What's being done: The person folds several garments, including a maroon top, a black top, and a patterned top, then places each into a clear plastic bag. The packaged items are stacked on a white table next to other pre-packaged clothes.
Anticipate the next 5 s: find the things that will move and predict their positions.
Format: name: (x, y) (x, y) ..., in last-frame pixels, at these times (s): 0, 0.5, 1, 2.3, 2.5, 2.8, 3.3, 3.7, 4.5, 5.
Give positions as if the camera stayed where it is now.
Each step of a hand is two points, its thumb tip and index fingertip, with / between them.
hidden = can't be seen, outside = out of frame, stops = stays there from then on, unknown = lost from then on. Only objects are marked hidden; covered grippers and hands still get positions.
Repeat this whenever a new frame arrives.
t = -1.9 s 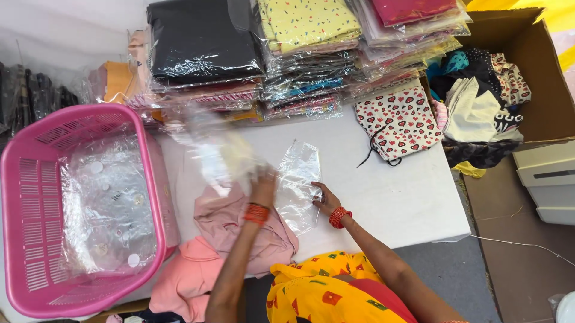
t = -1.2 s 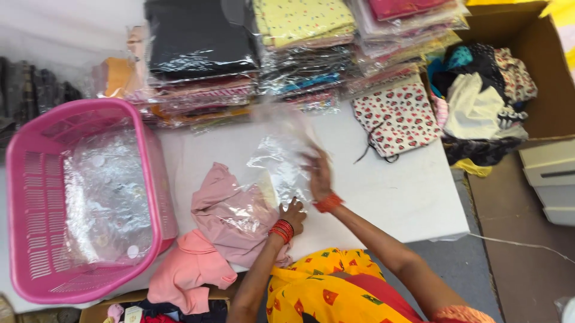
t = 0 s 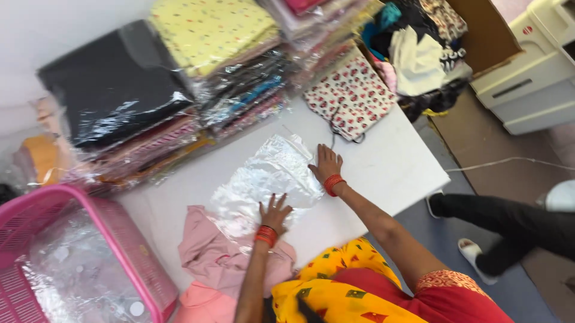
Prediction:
heart-patterned white garment: (350, 97) (350, 97) (350, 97) (350, 97) (350, 97) (350, 97) (350, 97) (350, 93) (350, 176) (353, 177)
clear plastic bag: (265, 184) (273, 178) (285, 183) (274, 197) (271, 194) (271, 195) (272, 195) (272, 194) (267, 191) (267, 191)
left hand: (285, 230)/(291, 209) (314, 182)/(306, 170) (237, 238)/(237, 206) (274, 226)/(267, 228) (283, 229)/(261, 237) (294, 221)/(266, 214) (325, 206)/(307, 189) (333, 198)/(324, 186) (309, 187)/(318, 184) (335, 195)/(316, 187)
right hand: (308, 168)/(314, 145) (328, 159)/(326, 155) (332, 175)/(338, 176) (330, 163)/(324, 169) (336, 161)/(322, 166) (339, 167)/(323, 176) (361, 129)/(375, 125) (361, 109)/(361, 112) (362, 209)/(357, 212) (308, 158)/(304, 147)

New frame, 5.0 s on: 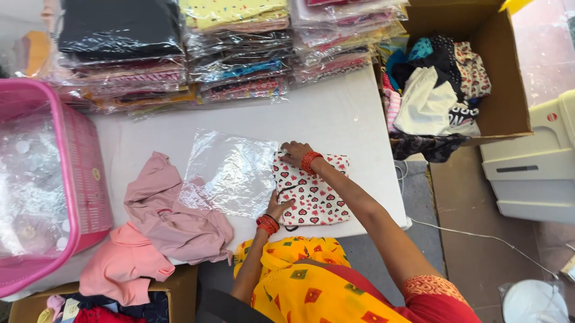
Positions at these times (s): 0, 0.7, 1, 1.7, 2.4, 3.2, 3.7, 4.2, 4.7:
heart-patterned white garment: (312, 189) (311, 189) (312, 187) (313, 185) (316, 182) (315, 177) (321, 170) (327, 167) (338, 162)
clear plastic bag: (232, 174) (232, 174) (232, 174) (232, 174) (232, 174) (232, 174) (232, 174) (244, 171) (241, 172)
left hand: (295, 201)/(284, 186) (289, 200)/(280, 178) (289, 199)/(282, 180) (297, 196)/(282, 179) (294, 197)/(285, 185) (309, 205)/(292, 183) (292, 181)/(313, 181) (293, 196)/(285, 181) (286, 195)/(291, 185)
right hand: (281, 156)/(282, 145) (285, 154)/(282, 153) (298, 169)/(282, 155) (286, 156)/(289, 144) (333, 195)/(346, 190) (323, 193)/(342, 174) (305, 208)/(317, 174) (330, 196)/(331, 173) (337, 193)/(341, 169)

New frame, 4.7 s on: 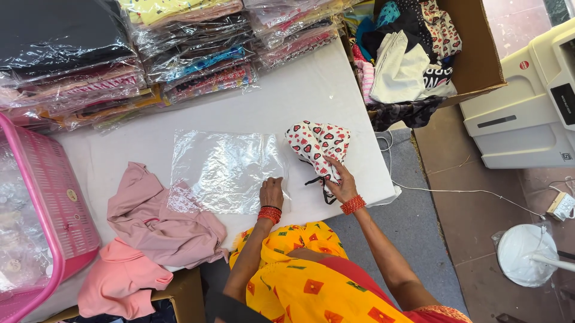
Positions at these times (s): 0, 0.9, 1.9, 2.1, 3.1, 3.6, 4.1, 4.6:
heart-patterned white garment: (320, 151) (293, 156) (287, 159) (285, 167) (245, 166) (279, 175) (278, 171) (249, 151)
clear plastic bag: (228, 172) (218, 172) (216, 173) (218, 170) (216, 165) (252, 164) (270, 160) (263, 160)
left hand: (276, 189)/(280, 177) (261, 195)/(266, 188) (266, 185)/(260, 167) (267, 183)/(258, 165) (257, 194)/(252, 162) (286, 198)/(289, 161) (304, 208)/(319, 173) (302, 211)/(315, 176)
right hand: (326, 180)/(327, 156) (312, 183)/(300, 164) (308, 176)/(293, 172) (310, 189)/(294, 181) (270, 179)/(257, 154) (315, 188)/(297, 178) (307, 191)/(307, 179) (270, 167)/(267, 138)

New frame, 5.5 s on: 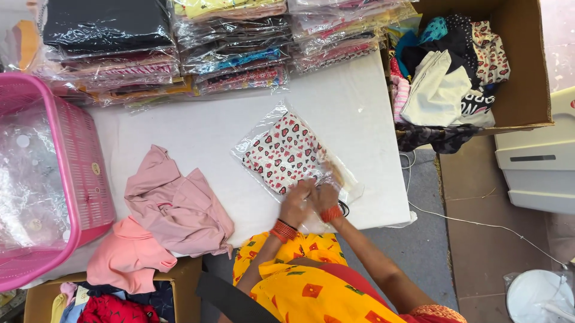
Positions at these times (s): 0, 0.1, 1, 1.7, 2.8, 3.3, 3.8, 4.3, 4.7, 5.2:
heart-patterned white garment: (286, 154) (289, 157) (291, 160) (293, 165) (297, 164) (289, 161) (284, 154) (278, 151) (285, 153) (282, 147)
left hand: (311, 201)/(313, 184) (280, 186)/(272, 172) (257, 183)/(248, 172) (270, 171)/(252, 157) (292, 195)/(284, 181) (273, 193)/(265, 188) (295, 211)/(283, 199) stops
right hand: (311, 186)/(319, 193) (299, 190)/(304, 175) (247, 156)/(256, 147) (262, 149)/(256, 148) (261, 161)/(262, 146) (265, 178)/(263, 155) (260, 169)/(248, 156) (269, 151)/(267, 132) (296, 153)/(301, 134) (279, 149)/(280, 132)

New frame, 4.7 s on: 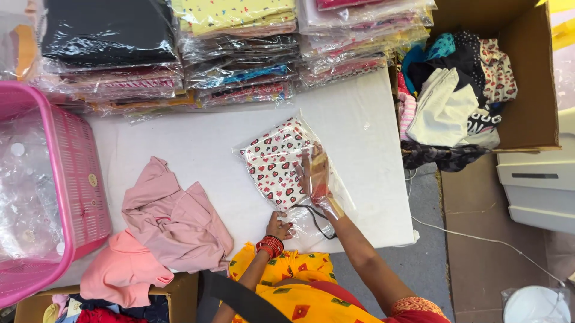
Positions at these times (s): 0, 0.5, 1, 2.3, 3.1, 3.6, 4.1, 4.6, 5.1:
heart-patterned white garment: (284, 164) (281, 159) (281, 162) (277, 158) (277, 158) (278, 158) (277, 158) (278, 158) (273, 158)
clear plastic bag: (293, 178) (291, 175) (291, 178) (287, 175) (285, 174) (286, 174) (285, 176) (287, 174) (278, 176)
left hand: (290, 225)/(285, 215) (291, 225)/(282, 213) (281, 208)/(268, 202) (285, 219)/(264, 206) (275, 220)/(267, 208) (277, 223)/(270, 211) (277, 223)/(272, 212) (277, 224)/(273, 213) (260, 211)/(236, 199)
right hand: (296, 165)/(301, 147) (278, 162)/(280, 144) (282, 213)/(277, 190) (360, 227)/(349, 223) (322, 233)/(315, 219) (320, 191)/(317, 175) (313, 205)/(318, 185) (337, 224)/(329, 213) (317, 192)/(327, 175)

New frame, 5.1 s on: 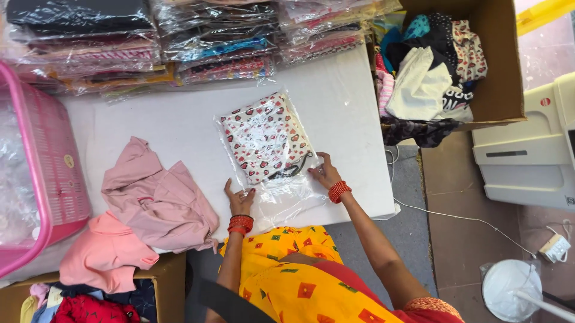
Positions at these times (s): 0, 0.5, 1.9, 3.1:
heart-patterned white garment: (265, 138) (269, 138) (266, 162) (269, 176)
clear plastic bag: (270, 155) (275, 156) (264, 164) (268, 180)
left hand: (253, 191)/(229, 180) (252, 194)/(250, 182) (265, 188)/(244, 172) (255, 204)/(237, 183)
right hand: (309, 169)/(319, 152) (325, 166)/(321, 163) (273, 222)/(269, 215) (290, 163)/(293, 147)

